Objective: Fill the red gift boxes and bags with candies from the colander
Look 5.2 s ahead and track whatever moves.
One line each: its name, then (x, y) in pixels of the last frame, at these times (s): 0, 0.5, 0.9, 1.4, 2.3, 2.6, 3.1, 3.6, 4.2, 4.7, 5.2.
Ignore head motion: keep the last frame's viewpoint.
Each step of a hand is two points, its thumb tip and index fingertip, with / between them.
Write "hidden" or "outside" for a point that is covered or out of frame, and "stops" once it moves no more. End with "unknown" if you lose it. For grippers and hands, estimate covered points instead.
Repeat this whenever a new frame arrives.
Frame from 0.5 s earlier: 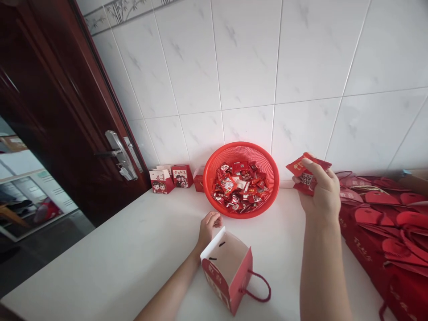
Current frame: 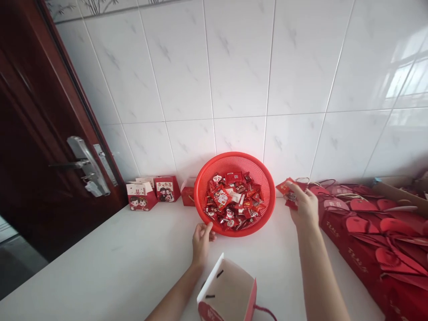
bunch of red candy packets: (292, 192) (274, 199) (274, 197) (270, 202) (240, 246) (242, 248) (247, 184) (252, 192) (256, 192) (253, 193) (250, 195)
red snack packet with cartoon couple: (221, 198) (221, 198) (221, 198) (221, 198) (214, 250) (210, 257) (222, 189) stops
white candy packet with dark red center: hidden hidden (230, 240) (230, 240) (229, 239) (231, 244) (232, 179) stops
left hand: (212, 222)/(209, 230) (210, 213)/(207, 216) (210, 220)/(207, 217) (209, 220)/(207, 222) (220, 245)/(214, 245) (219, 250)/(217, 251) (219, 174)/(220, 162) (224, 222)/(227, 207) (224, 184)/(228, 179) (235, 184)/(236, 184) (242, 190)/(241, 187)
right hand: (283, 182)/(290, 187) (264, 194)/(270, 199) (263, 193)/(270, 198) (261, 198)/(268, 202) (238, 248)/(240, 246) (243, 255)/(245, 252) (240, 186)/(249, 187) (243, 184)/(249, 189) (247, 185)/(252, 190) (244, 187)/(249, 190) (245, 181)/(247, 187)

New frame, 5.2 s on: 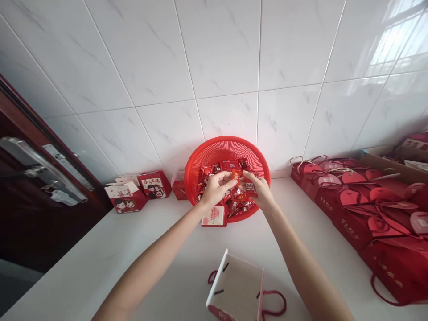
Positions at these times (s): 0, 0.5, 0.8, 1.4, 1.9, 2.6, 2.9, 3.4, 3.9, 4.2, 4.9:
bunch of red candy packets: (247, 185) (254, 179) (253, 179) (247, 181) (241, 187) (241, 187) (252, 181) (256, 179) (259, 176) stops
snack packet with cream label: (214, 216) (217, 214) (215, 202) (213, 180) stops
left hand: (239, 180)/(237, 176) (215, 233)/(226, 223) (211, 196)/(219, 195) (237, 185)/(236, 181) (239, 191)/(233, 181) (232, 194)/(227, 184) (231, 211)/(235, 210) (242, 182)/(241, 193) (233, 199)/(235, 197) (235, 191)/(239, 187) (240, 201)/(245, 196)
right hand: (240, 170)/(244, 176) (243, 172)/(245, 173) (242, 173)/(246, 175) (237, 173)/(238, 175) (243, 166)/(237, 174) (232, 178)/(233, 180) (249, 164)/(249, 172) unknown

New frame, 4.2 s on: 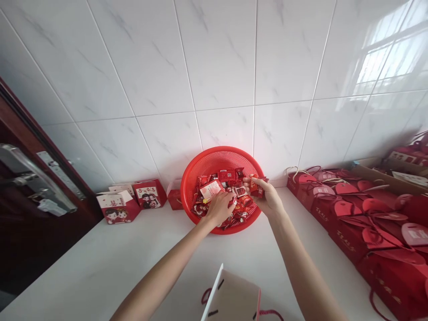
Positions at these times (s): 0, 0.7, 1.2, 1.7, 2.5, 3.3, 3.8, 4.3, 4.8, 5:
red gift box with rope handles: (233, 298) (233, 298) (233, 298) (233, 298) (233, 298) (233, 298) (233, 298) (229, 265) (227, 261) (226, 260)
bunch of red candy packets: (257, 186) (256, 184) (256, 185) (262, 183) (257, 186) (243, 194) (241, 219) (236, 229) (233, 217) (237, 205)
left hand: (231, 200)/(236, 197) (237, 211)/(241, 205) (232, 201)/(236, 199) (237, 195)/(241, 196) (234, 179)/(231, 176) (220, 202)/(218, 196) (223, 266)/(215, 282) (225, 263)/(223, 253) (225, 263)/(223, 251) (225, 262)/(224, 247)
right hand: (249, 178)/(251, 177) (248, 175)/(250, 176) (248, 176)/(249, 177) (255, 173)/(256, 174) (247, 180)/(249, 180) (230, 199)/(231, 192) (234, 236)/(231, 225) (234, 240)/(228, 239) (218, 232)/(223, 223) (222, 200)/(228, 211)

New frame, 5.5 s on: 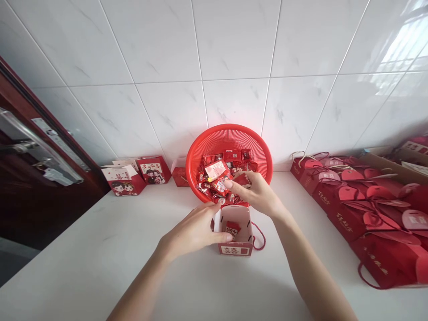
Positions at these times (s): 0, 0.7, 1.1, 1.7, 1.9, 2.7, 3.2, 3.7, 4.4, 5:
bunch of red candy packets: (239, 185) (234, 225) (234, 230) stops
left hand: (230, 234)/(227, 222) (232, 239)/(232, 216) (232, 234)/(234, 209) (200, 180)/(206, 178) (200, 186)/(207, 185) (202, 191)/(208, 193) (221, 166)/(223, 168) (241, 161)/(247, 160) (246, 155)/(247, 157) (235, 153)/(236, 156)
right hand: (222, 183)/(233, 190) (235, 207)/(232, 205) (259, 174)/(257, 175) (281, 164)/(277, 168) (282, 163)/(278, 168) (277, 165)/(274, 169) (277, 165)/(274, 168) (284, 162)/(281, 165) (283, 162)/(279, 166) (276, 164)/(273, 167)

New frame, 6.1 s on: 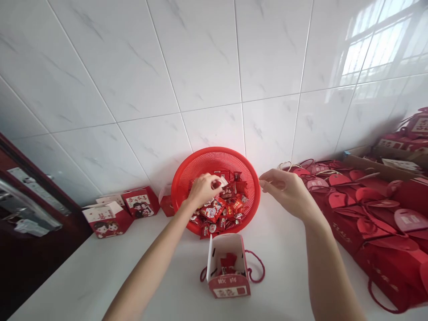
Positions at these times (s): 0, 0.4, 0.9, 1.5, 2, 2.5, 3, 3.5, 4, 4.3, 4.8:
red gift box with rope handles: (228, 267) (228, 267) (228, 267) (228, 267) (228, 267) (229, 267) (234, 294) (231, 281) (228, 273) (227, 282) (227, 285)
white candy packet with dark red center: (219, 183) (201, 180) stops
small red and orange candy packet: hidden hidden hidden (234, 185) (235, 191) (236, 216) (231, 254) (227, 271) (227, 271) hidden hidden
left hand: (218, 187)/(220, 183) (226, 194)/(233, 190) (232, 199)/(245, 197) (233, 183)/(239, 178) (233, 193)/(233, 181) (219, 256)/(223, 252) (225, 307)/(226, 250) (225, 291)/(224, 240) (220, 262)/(215, 239) (220, 266)/(225, 261) (216, 275)/(217, 261)
right hand: (260, 182)/(258, 185) (259, 182)/(258, 186) (259, 182)/(258, 186) (260, 183)/(258, 186) (235, 196)/(237, 192) (233, 224)/(231, 217) (230, 261)/(225, 261) (229, 248)/(221, 249) (242, 241)/(236, 240) (231, 268)/(228, 271) (230, 292)/(233, 290)

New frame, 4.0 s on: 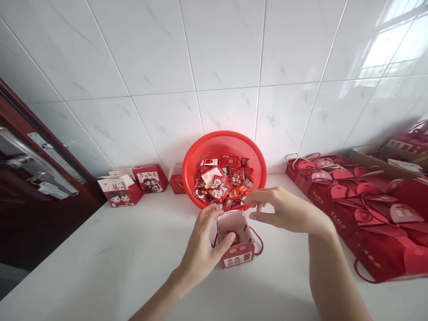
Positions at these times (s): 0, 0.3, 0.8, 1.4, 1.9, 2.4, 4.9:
red gift box with rope handles: (235, 241) (235, 250) (236, 257) (239, 255) (247, 274) (254, 290) hidden
left hand: (230, 231)/(225, 213) (230, 234)/(233, 231) (226, 241)/(226, 231) (230, 236)/(225, 218) (239, 240)/(228, 215) (244, 231)/(238, 218) unknown
right hand: (252, 215)/(246, 214) (240, 236)/(236, 239) (238, 254)/(239, 254) (254, 234)/(253, 241) (266, 243)/(266, 229) (265, 249)/(264, 233) (386, 148)/(383, 136)

